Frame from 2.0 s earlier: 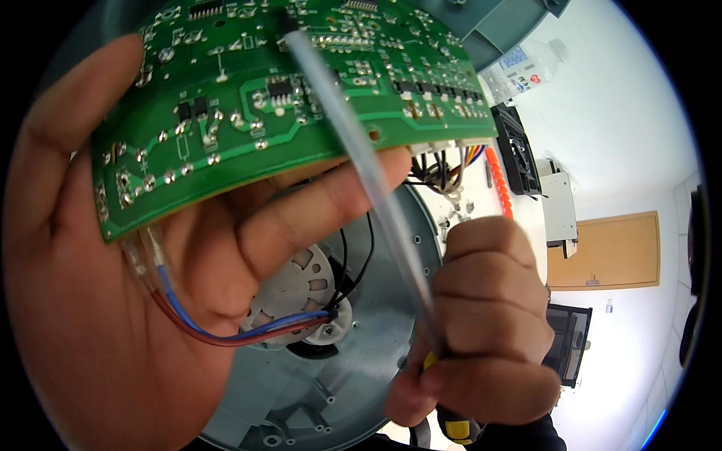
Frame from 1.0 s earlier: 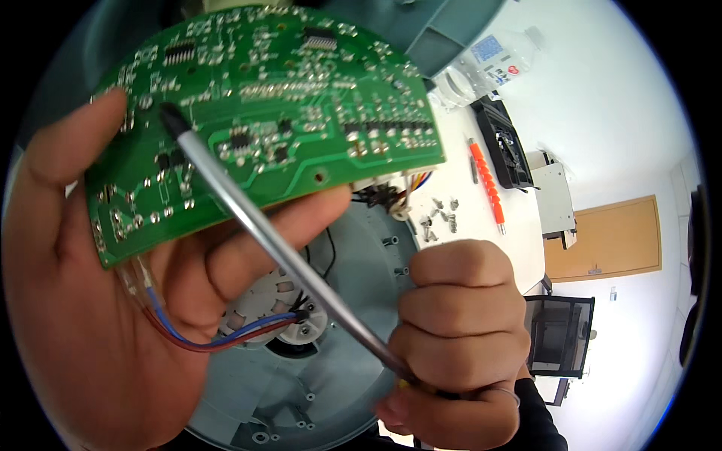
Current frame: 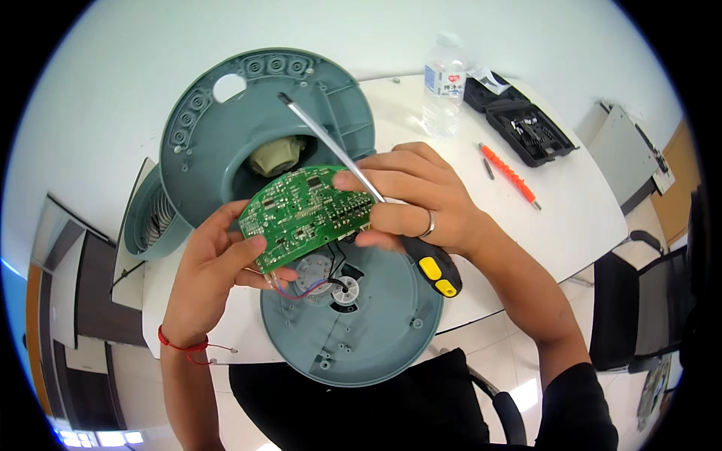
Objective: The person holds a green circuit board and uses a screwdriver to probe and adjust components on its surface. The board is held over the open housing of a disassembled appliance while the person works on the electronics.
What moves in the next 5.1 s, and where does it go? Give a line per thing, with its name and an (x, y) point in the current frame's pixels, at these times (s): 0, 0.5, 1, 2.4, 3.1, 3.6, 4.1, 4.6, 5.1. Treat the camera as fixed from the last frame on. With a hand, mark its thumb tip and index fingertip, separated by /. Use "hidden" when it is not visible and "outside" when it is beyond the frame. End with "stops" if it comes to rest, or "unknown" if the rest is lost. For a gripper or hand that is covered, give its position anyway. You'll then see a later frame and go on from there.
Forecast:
green circuit board: (305, 214) (304, 213) (316, 215) (314, 227) stops
black and yellow screwdriver: (381, 203) (410, 195) (430, 215) (375, 258) (351, 276) (361, 263) (373, 253) (414, 214) (357, 303)
left hand: (259, 236)/(267, 207) (248, 232)/(275, 196) (245, 215)/(270, 202) (245, 227)/(287, 220) (249, 234)/(282, 216) (247, 234)/(278, 213) (244, 239)/(274, 217) (247, 234)/(281, 216) (248, 236)/(292, 212)
right hand: (362, 243)/(375, 217) (407, 228)/(413, 210) (429, 291)/(441, 247) (385, 278)/(409, 226) (367, 321)/(370, 255) (396, 304)/(387, 232) (401, 253)/(415, 227) (441, 200)/(452, 206) (376, 338)/(385, 307)

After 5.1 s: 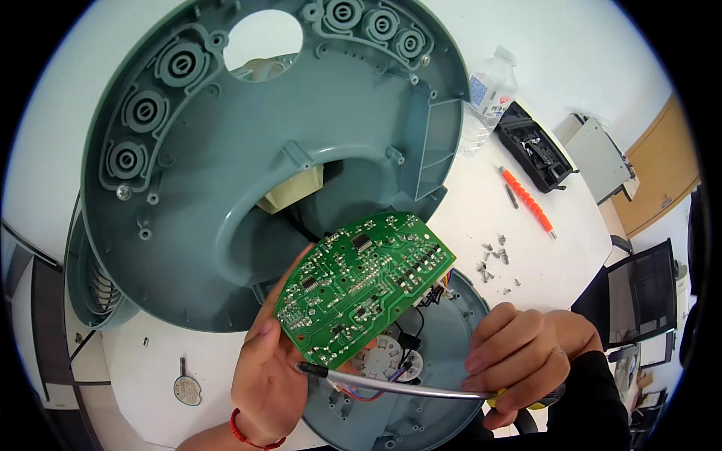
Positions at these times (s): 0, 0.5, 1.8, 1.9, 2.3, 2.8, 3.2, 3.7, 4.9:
black and yellow screwdriver: (451, 393) (445, 374) (444, 384) (442, 387) (432, 378) (432, 380) (434, 379) (435, 372) (443, 367)
left hand: (267, 321)/(307, 262) (243, 309)/(298, 271) (234, 311)/(293, 274) (231, 311)/(288, 274) (244, 315)/(295, 274) (245, 314)/(295, 270) (248, 315)/(299, 270) (247, 313)/(299, 272) (251, 309)/(302, 267)
right hand: (483, 424)/(497, 398) (466, 401)/(470, 378) (492, 416)/(500, 387) (490, 418)/(498, 392) (462, 409)/(462, 384) (459, 409)/(460, 384) (459, 407)/(460, 382) (463, 402)/(465, 379) (470, 395)/(476, 373)

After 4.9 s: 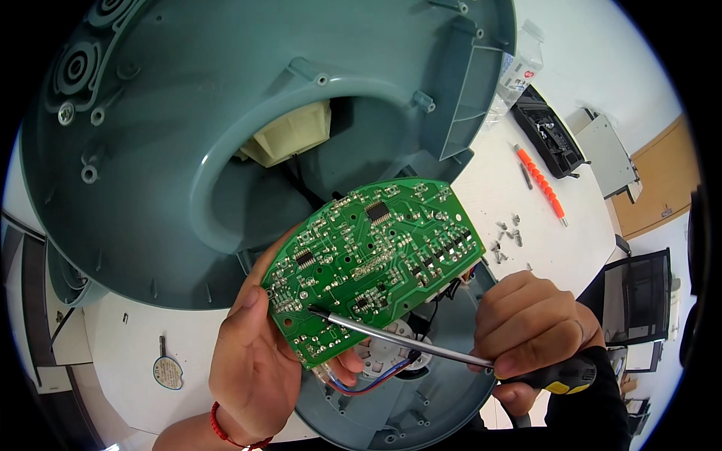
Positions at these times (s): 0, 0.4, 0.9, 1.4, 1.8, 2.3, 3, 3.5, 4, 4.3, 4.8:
black and yellow screwdriver: (463, 357) (465, 356) (465, 354) (469, 352) (473, 350) (476, 348) (490, 321) (491, 321) (497, 317) (501, 315) (507, 314)
left hand: (237, 281)/(300, 232) (231, 287)/(293, 235) (234, 286)/(295, 237) (243, 282)/(306, 232) (243, 283)/(306, 234) (253, 287)/(306, 233) (289, 302)/(301, 234) (284, 300)/(301, 234) (281, 303)/(301, 237) stops
right hand: (489, 390)/(502, 366) (492, 389)/(506, 364) (495, 389)/(510, 362) (496, 387)/(512, 361) (501, 385)/(515, 358) (503, 380)/(517, 355) (542, 358)/(545, 313) (544, 356)/(546, 317) (551, 354)/(553, 310) (553, 355)/(557, 309) (559, 353)/(561, 308)

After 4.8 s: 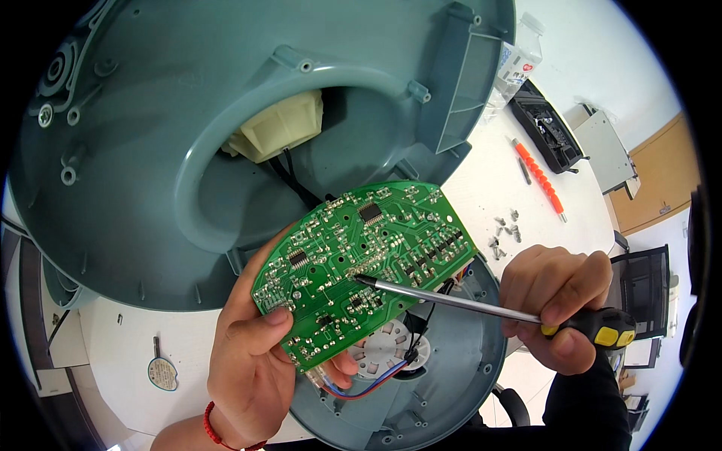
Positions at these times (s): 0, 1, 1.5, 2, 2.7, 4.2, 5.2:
black and yellow screwdriver: (508, 313) (517, 306) (514, 311) (515, 313) (512, 315) (495, 325) (506, 319)
left hand: (268, 306)/(293, 234) (261, 312)/(284, 235) (268, 311)/(297, 237) (263, 312)/(287, 237) (261, 316)/(282, 234) (250, 304)/(278, 229) (252, 303)/(288, 237)
right hand: (561, 355)/(563, 307) (563, 340)/(569, 303) (568, 352)/(574, 312) (567, 358)/(574, 318) (565, 352)/(562, 325) (533, 360)/(535, 337) (547, 354)/(549, 329)

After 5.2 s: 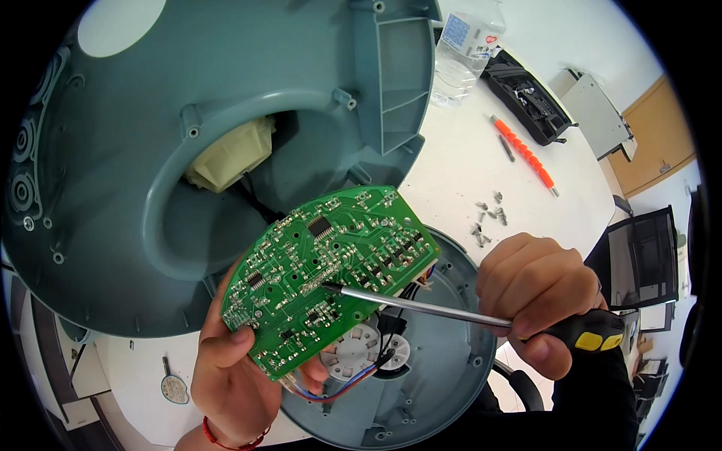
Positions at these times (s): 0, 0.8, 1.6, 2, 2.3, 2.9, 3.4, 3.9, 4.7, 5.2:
black and yellow screwdriver: (479, 319) (489, 304) (479, 309) (495, 293) (497, 312) (480, 332) (467, 334) (449, 349) (465, 333) (451, 346)
left hand: (231, 322)/(262, 254) (234, 333)/(262, 252) (239, 335)/(268, 253) (230, 327)/(260, 255) (234, 332)/(260, 256) (239, 326)/(266, 251) (243, 326)/(274, 248) unknown
right hand: (527, 354)/(527, 328) (527, 347)/(531, 317) (511, 359)/(517, 328) (532, 343)/(538, 308) (504, 338)/(512, 323) (486, 348)/(496, 344) (475, 352)/(483, 346) (455, 365)/(462, 361) (472, 355)/(480, 351) (464, 363)/(468, 361)

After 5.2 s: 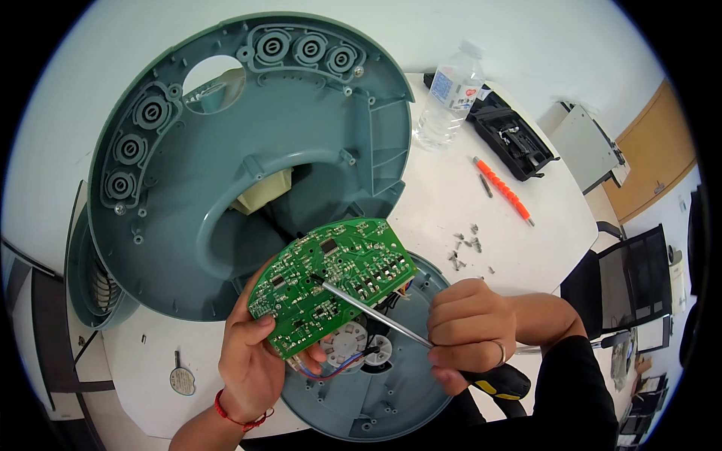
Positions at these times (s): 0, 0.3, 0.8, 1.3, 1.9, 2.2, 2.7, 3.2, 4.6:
black and yellow screwdriver: (424, 342) (424, 342) (426, 331) (412, 311) (414, 313) (413, 316) (413, 313) (419, 313) (422, 328)
right hand: (436, 357)/(437, 353) (435, 359)/(439, 355) (431, 347)/(436, 343) (417, 331)/(419, 324) (420, 332)/(425, 328) (420, 334)/(424, 331) (415, 333)/(421, 328) (419, 330)/(423, 325) (426, 356)/(426, 338)

